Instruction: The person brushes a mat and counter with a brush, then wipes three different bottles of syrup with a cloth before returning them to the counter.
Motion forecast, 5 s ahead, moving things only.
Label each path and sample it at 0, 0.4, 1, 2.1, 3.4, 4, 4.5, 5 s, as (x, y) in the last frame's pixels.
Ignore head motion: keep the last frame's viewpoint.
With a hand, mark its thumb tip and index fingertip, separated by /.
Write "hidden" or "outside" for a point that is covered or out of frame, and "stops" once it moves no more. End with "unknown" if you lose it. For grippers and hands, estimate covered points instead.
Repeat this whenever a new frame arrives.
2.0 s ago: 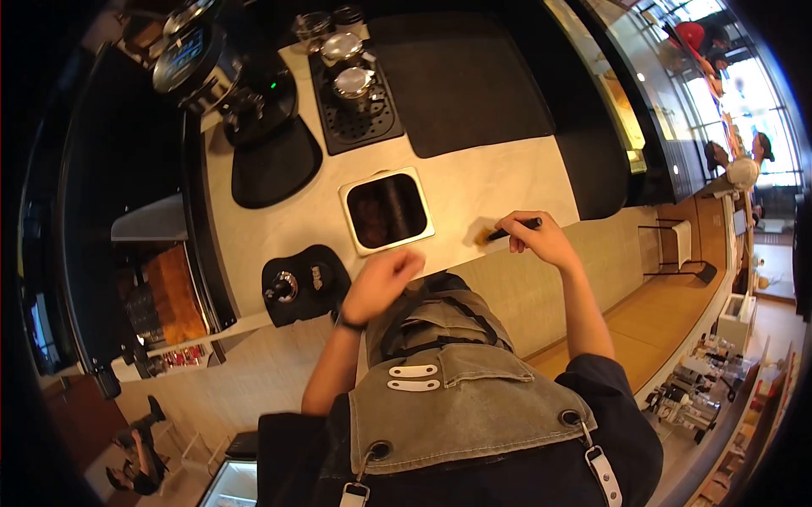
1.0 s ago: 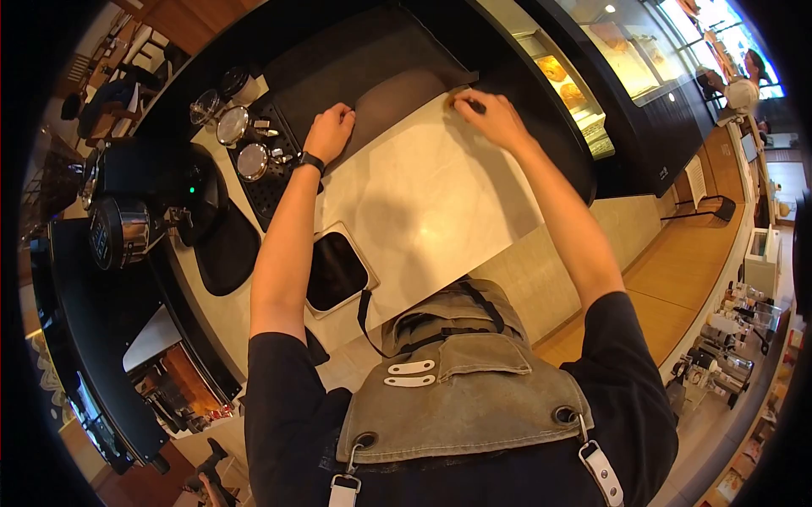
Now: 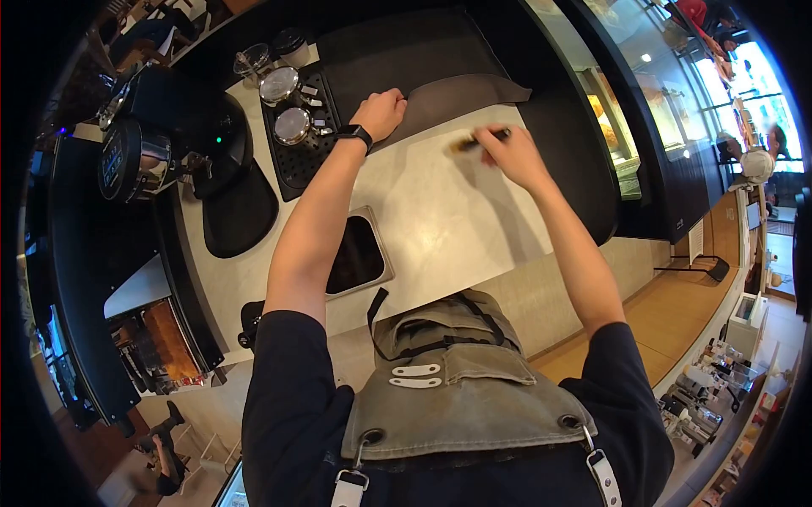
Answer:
small brush with black handle: (480, 139) (423, 143) (391, 174) (545, 220) (473, 292) (448, 280) (500, 264) (537, 241)
large black rubber mat: (412, 66) (408, 66) (411, 68) (424, 72) (422, 96) stops
left hand: (405, 102)/(399, 102) (404, 102)/(400, 102) (406, 104)/(400, 103) (414, 121)/(408, 120) (381, 181)/(383, 164) (331, 330)/(334, 315) (364, 344)/(368, 326) (399, 327)/(400, 306)
right hand: (479, 133)/(480, 147) (421, 137)/(425, 153) (384, 178)/(389, 185) (541, 210)/(548, 209) (463, 263)/(473, 271) (440, 273)/(446, 281) (497, 261)/(496, 269) (534, 238)/(530, 241)

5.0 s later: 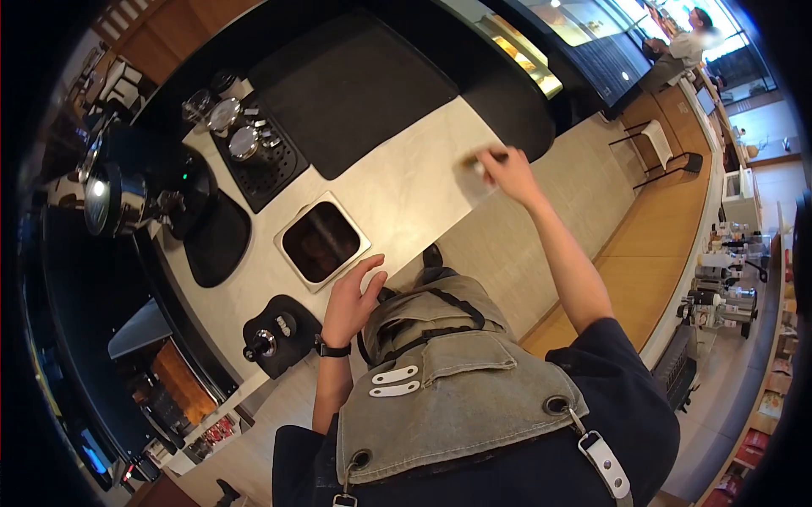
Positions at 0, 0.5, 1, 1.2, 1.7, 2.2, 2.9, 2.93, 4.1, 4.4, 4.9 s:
small brush with black handle: (485, 158) (478, 119) (485, 100) (449, 84) (441, 74) (455, 89) (484, 111) (479, 103) (525, 194) (477, 127) (450, 160)
left hand: (384, 275)/(380, 258) (428, 227)/(423, 212) (411, 150)/(412, 134) (412, 111)/(419, 95) (406, 122)/(414, 101) (404, 124)/(414, 101) (402, 121)/(413, 100) (402, 122)/(413, 100) (401, 125)/(413, 103) (383, 109)/(396, 97) (364, 185)/(361, 179)
right hand: (479, 155)/(480, 163) (476, 120)/(478, 118) (480, 95)/(478, 100) (441, 77)/(451, 90) (440, 77)/(452, 88) (440, 82)/(456, 91) (477, 112)/(488, 119) (472, 105)/(481, 111) (516, 188)/(531, 198) (473, 128)/(471, 125) (447, 164)/(448, 167)

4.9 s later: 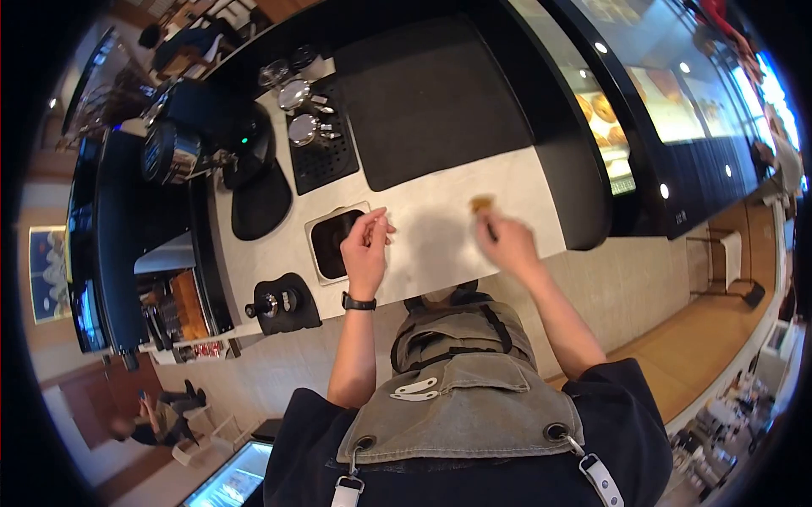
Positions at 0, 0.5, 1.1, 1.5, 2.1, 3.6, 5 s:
small brush with black handle: (487, 221) (424, 290) (516, 233) (516, 223) (359, 341) (151, 402) (83, 342)
left hand: (384, 221)/(386, 212) (402, 174)/(397, 160) (432, 150)/(416, 126) (443, 165)/(447, 162) (311, 334)/(338, 314) (163, 401)/(165, 397) (124, 408)/(127, 403)
right hand: (480, 224)/(484, 226) (426, 285)/(424, 285) (527, 232)/(515, 229) (530, 222)/(514, 216) (368, 341)/(352, 335) (219, 377)/(219, 370) (179, 358)/(172, 347)

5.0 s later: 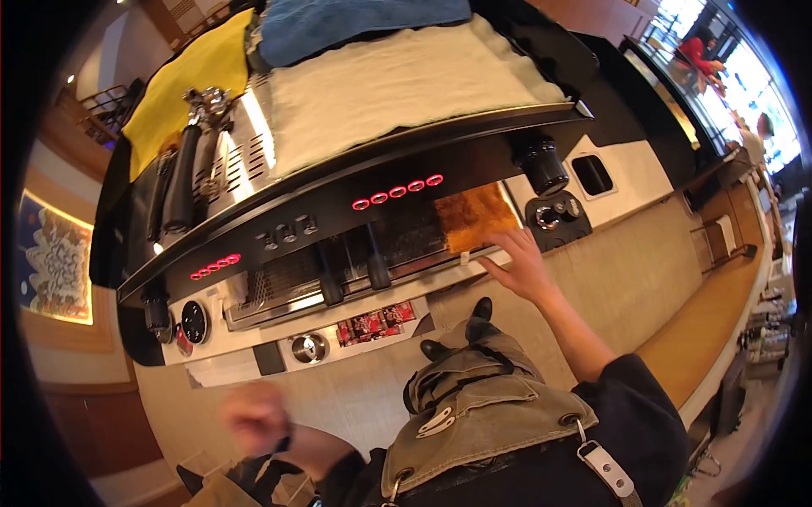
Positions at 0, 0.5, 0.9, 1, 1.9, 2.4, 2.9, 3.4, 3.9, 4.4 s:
orange cloth: (476, 217) (477, 231) (627, 309) (645, 318) (720, 313) (738, 315) (748, 327) (765, 364) (766, 355) (758, 354)
left hand: (244, 431)/(264, 414) (484, 321)/(462, 283) (622, 310)/(617, 308) (649, 302)/(645, 302) (722, 327)/(726, 316) (740, 321)/(737, 320) (757, 334)/(760, 330) (772, 358)/(777, 357) (770, 360)/(775, 358) unknown
right hand: (484, 261)/(485, 233) (517, 255)/(507, 245) (663, 289)/(654, 290) (682, 296)/(672, 297) (721, 336)/(727, 319) (741, 322)/(740, 313) (748, 333)/(748, 323) (767, 374)/(765, 371) (768, 364)/(765, 361) (759, 359)/(757, 363)

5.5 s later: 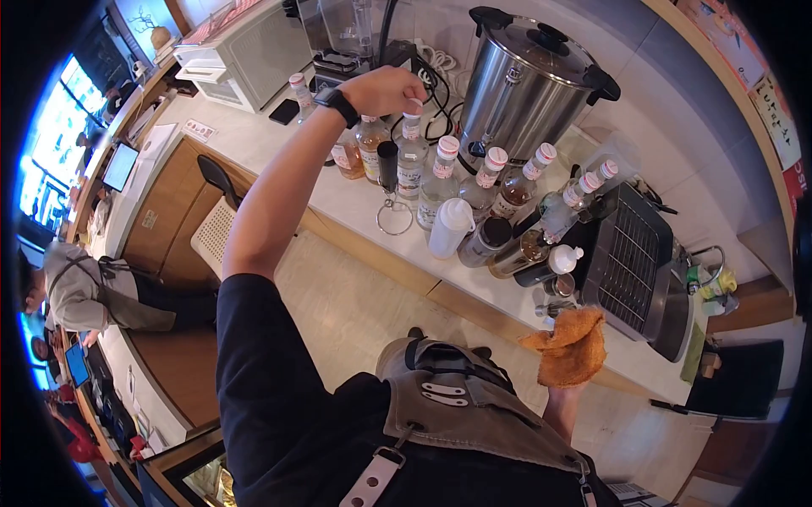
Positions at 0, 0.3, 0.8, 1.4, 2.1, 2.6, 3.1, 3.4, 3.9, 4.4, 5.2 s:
orange cloth: (568, 346) (567, 342) (576, 346) (571, 338) (490, 465) outside outside outside outside outside outside
clear Monin syrup bottle with green-patterned label: (436, 190) (436, 190) (438, 175) (448, 81) (405, 441) outside outside outside outside outside outside
left hand: (423, 112)/(422, 98) (449, 168)/(457, 148) (443, 143)/(461, 127) outside outside unknown
right hand: (577, 340)/(581, 314) (558, 336)/(571, 312) (579, 339)/(588, 317) (598, 335)/(586, 312) (494, 478)/(429, 462) outside outside outside outside outside unknown

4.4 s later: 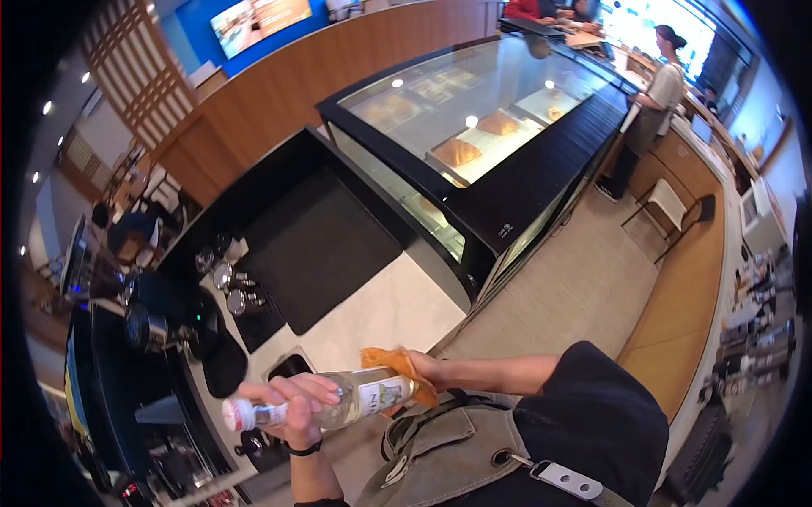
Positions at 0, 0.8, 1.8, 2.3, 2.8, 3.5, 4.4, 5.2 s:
orange cloth: (401, 373) (309, 398) (283, 346) (272, 342) (267, 322) (241, 332) (262, 323) (306, 375)
clear Monin syrup bottle with green-patterned label: (340, 398) (280, 378) (295, 338) (284, 341) (277, 355) (253, 348) (263, 321) (292, 322)
left hand: (294, 396)/(269, 393) (278, 364)/(279, 330) (285, 361)/(316, 358) (268, 373)/(294, 357) (273, 392)/(276, 366) (242, 381)/(268, 365) (253, 369)/(262, 343) (271, 375)/(277, 358)
right hand: (382, 353)/(362, 374) (289, 396)/(288, 337) (274, 355)/(259, 304) (252, 352)/(261, 302) (248, 302)/(259, 294) (231, 358)/(232, 311) (252, 332)/(261, 294) (292, 375)/(291, 334)

